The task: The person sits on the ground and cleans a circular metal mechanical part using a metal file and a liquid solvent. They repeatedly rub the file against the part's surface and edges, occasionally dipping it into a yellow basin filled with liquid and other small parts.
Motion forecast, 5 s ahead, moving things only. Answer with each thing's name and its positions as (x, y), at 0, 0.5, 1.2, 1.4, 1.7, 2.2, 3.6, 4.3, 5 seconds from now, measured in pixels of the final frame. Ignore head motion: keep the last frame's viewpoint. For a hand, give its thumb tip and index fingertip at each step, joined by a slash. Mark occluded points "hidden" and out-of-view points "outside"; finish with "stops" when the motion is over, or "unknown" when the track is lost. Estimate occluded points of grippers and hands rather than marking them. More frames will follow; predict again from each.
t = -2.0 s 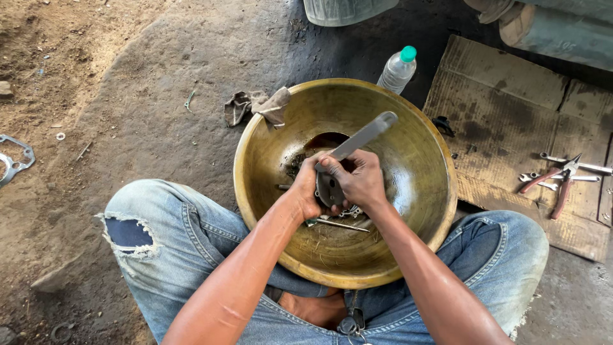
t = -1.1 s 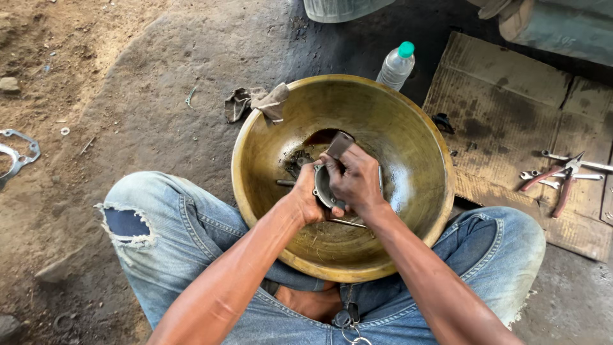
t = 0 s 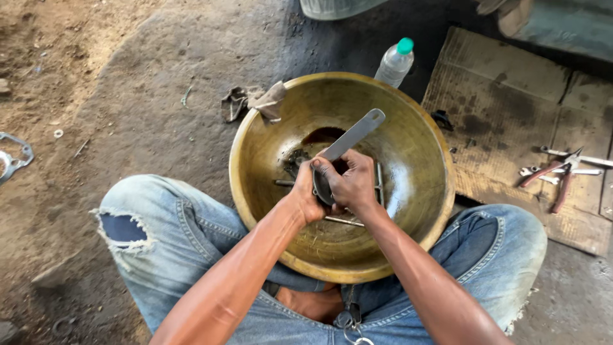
flat metal file: (352, 136) (359, 135) (361, 132) (360, 133) (352, 136) (382, 141) (359, 148) hidden hidden
round metal cover: (324, 186) (325, 186) (327, 184) (330, 188) (328, 191) (335, 185) (316, 166) (343, 157) (347, 157)
left hand: (319, 157)/(338, 173) (325, 153)/(343, 168) (329, 155)/(344, 170) (329, 155)/(345, 170) (328, 154)/(345, 168) (331, 143)/(360, 150) (326, 150)/(317, 157) (338, 157)/(339, 140) (339, 165)/(341, 139)
right hand: (319, 162)/(320, 157) (322, 161)/(323, 157) (324, 160)/(325, 161) (325, 160)/(324, 162) (319, 171)/(319, 165) (337, 151)/(338, 145) (358, 157)/(355, 141) (365, 156)/(361, 149) (367, 163)/(359, 154)

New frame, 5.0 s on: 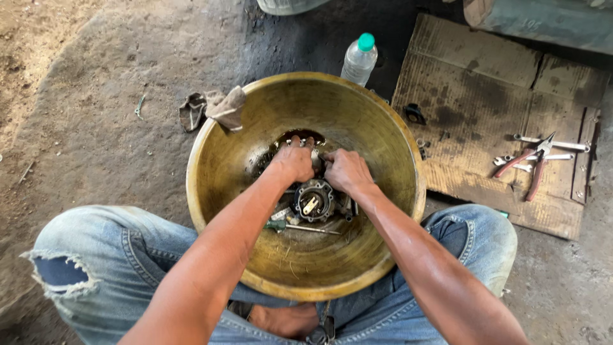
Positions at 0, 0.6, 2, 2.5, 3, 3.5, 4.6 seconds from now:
round metal cover: (315, 159) (313, 156) (317, 159) (318, 158) (318, 159) (319, 158) (286, 184)
left hand: (307, 169)/(308, 140) (305, 168)/(307, 138) (307, 172)/(312, 142) (305, 171)/(311, 138) (306, 174)/(311, 140) (308, 174)/(311, 140) (296, 168)/(301, 162)
right hand: (333, 167)/(325, 158) (331, 165)/(321, 153) (330, 165)/(327, 157) (329, 166)/(325, 153) (329, 166)/(324, 152) (327, 157)/(326, 150) (306, 165)/(302, 147)

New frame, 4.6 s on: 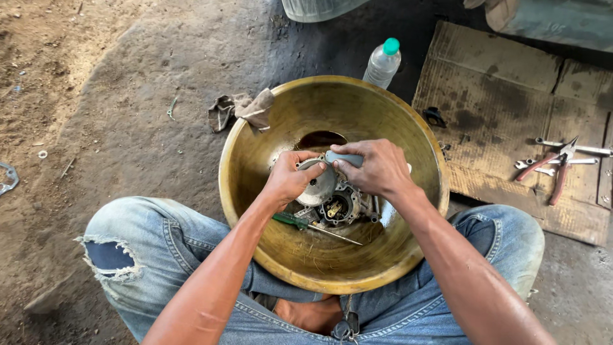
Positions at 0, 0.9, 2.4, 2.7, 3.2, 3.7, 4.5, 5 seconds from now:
flat metal file: (349, 160) (351, 160) (344, 165) (348, 167) (344, 174) (342, 175) (345, 168) (352, 137)
round metal cover: (315, 183) (317, 183) (317, 191) (317, 190) (313, 201) (313, 200) (316, 195) (295, 163)
left hand: (326, 167)/(329, 162) (328, 168)/(330, 161) (328, 175)/(332, 166) (326, 174)/(331, 164) (322, 186)/(328, 180) (318, 184)/(326, 177) (324, 180)/(326, 169) (276, 128)/(287, 123)
right hand: (337, 164)/(333, 147) (338, 164)/(337, 150) (333, 170)/(333, 157) (336, 170)/(335, 155) (332, 180)/(328, 167) (329, 176)/(330, 165) (332, 171)/(332, 158) (346, 137)/(347, 132)

